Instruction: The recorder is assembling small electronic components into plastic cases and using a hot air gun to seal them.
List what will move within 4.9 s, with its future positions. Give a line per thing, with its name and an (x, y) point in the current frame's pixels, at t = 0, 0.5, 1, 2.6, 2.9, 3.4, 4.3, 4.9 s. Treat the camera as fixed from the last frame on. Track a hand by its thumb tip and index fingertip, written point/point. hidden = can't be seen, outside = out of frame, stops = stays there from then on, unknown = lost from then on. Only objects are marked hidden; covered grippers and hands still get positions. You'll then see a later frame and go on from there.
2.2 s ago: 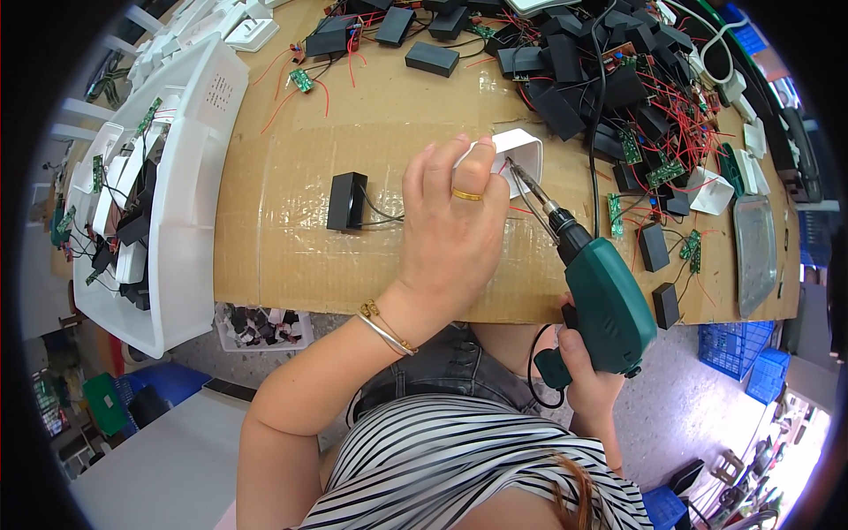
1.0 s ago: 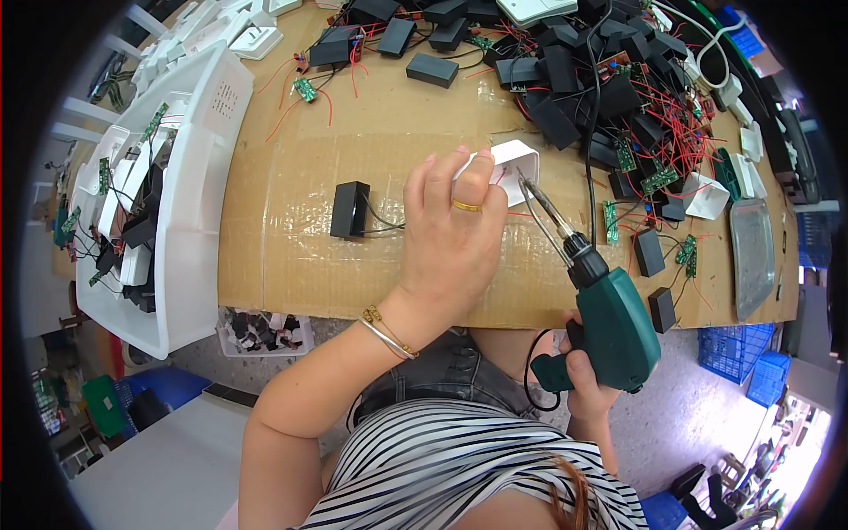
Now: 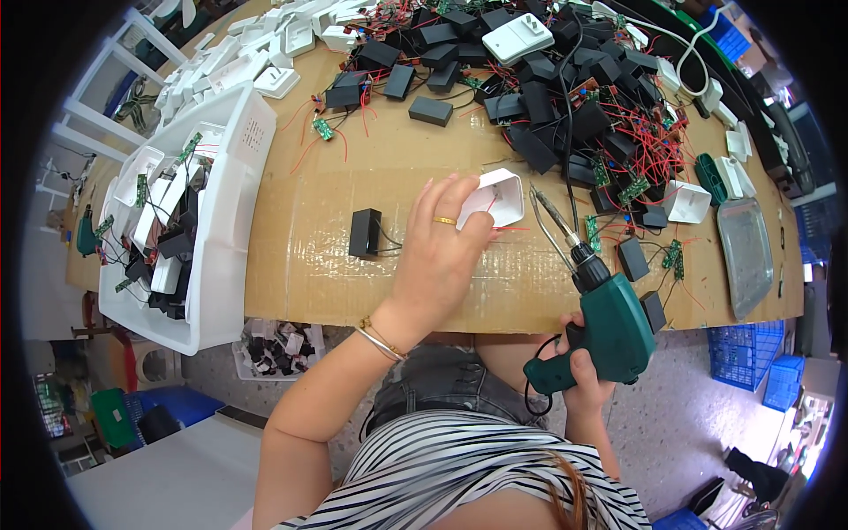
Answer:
green soldering gun: (613, 322) (606, 324) (603, 319) (593, 303) stops
right hand: (575, 354)/(579, 313) (562, 355)/(580, 312) (563, 353)/(575, 311) (555, 335)/(566, 307) stops

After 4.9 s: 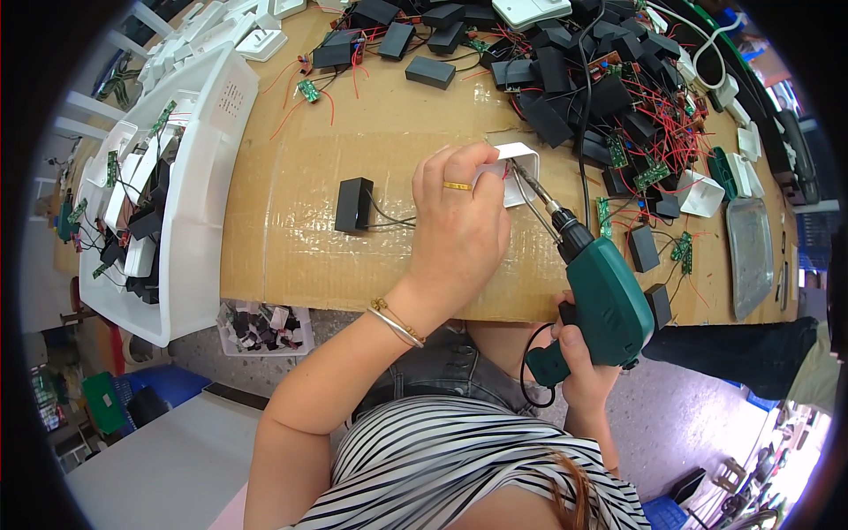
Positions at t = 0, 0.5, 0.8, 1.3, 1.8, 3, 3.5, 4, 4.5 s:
green soldering gun: (608, 297) (604, 293) (608, 297) (607, 294) (609, 298) (607, 294) (614, 302) (625, 317) (623, 318)
right hand: (565, 330)/(576, 294) (560, 330)/(571, 298) (565, 330)/(576, 296) (563, 328)/(575, 296) (565, 331)/(577, 294) (562, 328)/(568, 305) (572, 334)/(579, 297) (584, 347)/(588, 300) (581, 348)/(591, 299)

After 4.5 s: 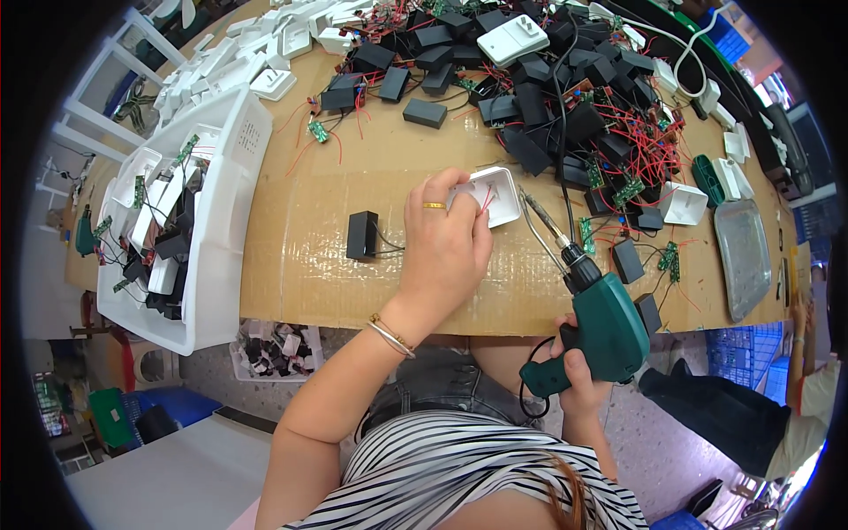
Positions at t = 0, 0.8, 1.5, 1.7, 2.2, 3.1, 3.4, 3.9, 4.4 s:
green soldering gun: (610, 325) (608, 310) (604, 309) (589, 312) (605, 309) (608, 313) (605, 312) (605, 313) (613, 309)
white plastic case: (489, 197) (94, 142) (120, 234) stops
black box with wired circuit board: (362, 235) (143, 231) hidden hidden hidden hidden hidden hidden hidden
white plastic case: hidden hidden hidden hidden (420, 73) (450, 212) stops
black box with wired circuit board: hidden hidden hidden hidden hidden hidden hidden (295, 106) (318, 166)
left hand: (483, 226)/(476, 203) (112, 144)/(92, 154) (323, 67)/(309, 64) (301, 70)/(275, 70) (389, 70)/(403, 61) (384, 114)/(397, 98) (350, 75)/(355, 70) (301, 47)/(319, 52) (443, 231)/(433, 225)
right hand: (570, 354)/(579, 310) (576, 337)/(582, 299) (570, 334)/(577, 305) (555, 336)/(569, 307) (570, 333)/(579, 302) (572, 336)/(581, 303) (567, 334)/(578, 300) (568, 334)/(580, 301) (575, 334)/(583, 298)

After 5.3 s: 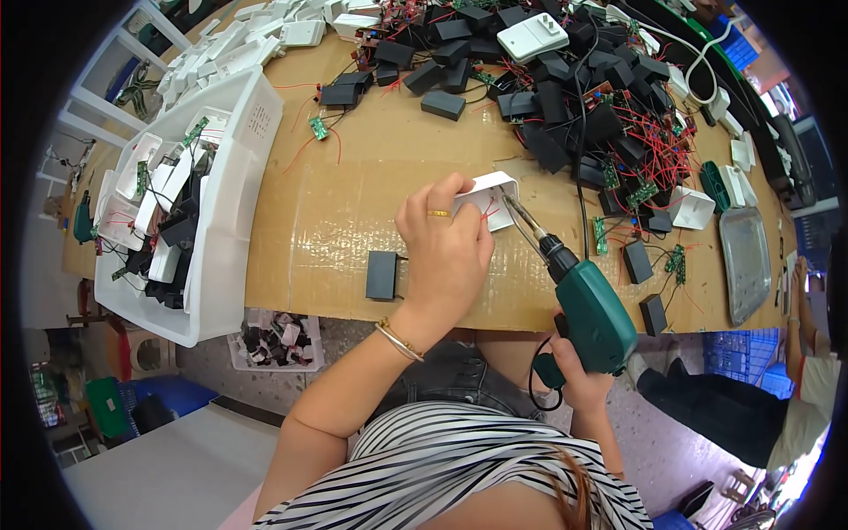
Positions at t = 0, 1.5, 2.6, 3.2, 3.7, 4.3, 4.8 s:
green soldering gun: (595, 313) (594, 322) (593, 331) (596, 325) stops
white plastic case: (488, 201) (496, 200) (507, 210) stops
left hand: (479, 228)/(473, 222) (488, 222)/(475, 216) (497, 226)/(491, 216) (496, 230)/(489, 216) (491, 232)/(488, 219) (494, 227)/(490, 221) (495, 225)/(491, 223)
right hand: (558, 340)/(568, 315) (549, 355)/(567, 313) (555, 354)/(561, 349) (556, 352)/(569, 331) (558, 349)/(569, 336) (557, 354)/(570, 332) (558, 359)/(574, 322)

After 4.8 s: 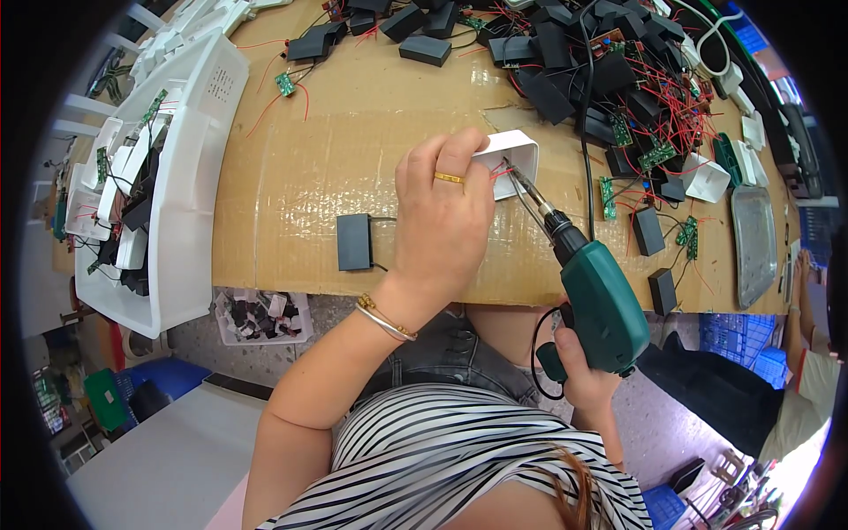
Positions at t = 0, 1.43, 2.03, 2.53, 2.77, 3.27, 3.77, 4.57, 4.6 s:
green soldering gun: (604, 302) (611, 305) (610, 302) (611, 304) (625, 351) (642, 364) (640, 367) (679, 280) (674, 276)
right hand: (556, 336)/(575, 295) (561, 339)/(579, 295) (558, 338)/(578, 295) (562, 339)/(579, 296) (573, 375)/(597, 324) (592, 387)/(608, 331) (590, 386)/(606, 330) (582, 309)/(631, 259) (573, 303)/(620, 252)

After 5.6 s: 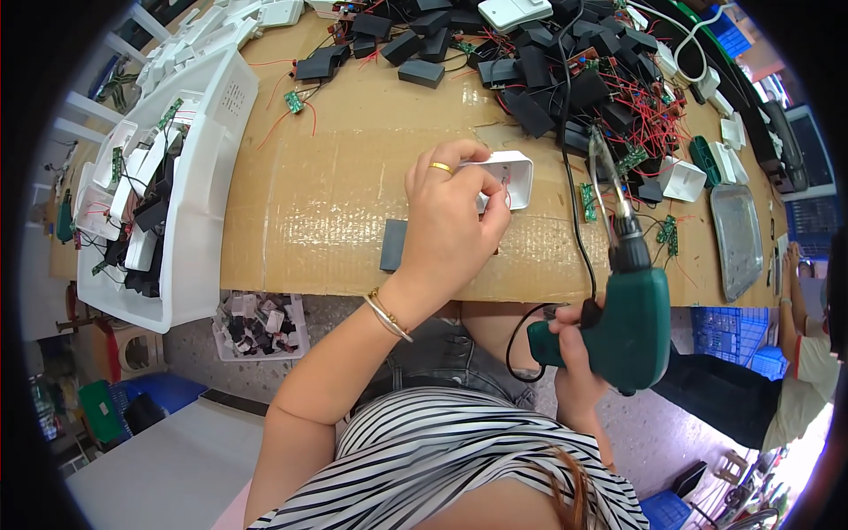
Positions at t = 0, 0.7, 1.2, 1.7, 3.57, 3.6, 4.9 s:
green soldering gun: (632, 325) (594, 340) (588, 318) (588, 313) (606, 328) (609, 333) (629, 311)
white plastic case: (497, 179) (507, 182) hidden hidden (512, 181) (511, 181) (483, 165)
right hand: (563, 327)/(592, 291) (542, 358)/(563, 322) (536, 343)/(554, 308) (537, 339)/(558, 303) (552, 349)/(572, 312) (553, 355)/(574, 316) (577, 329)/(602, 290)

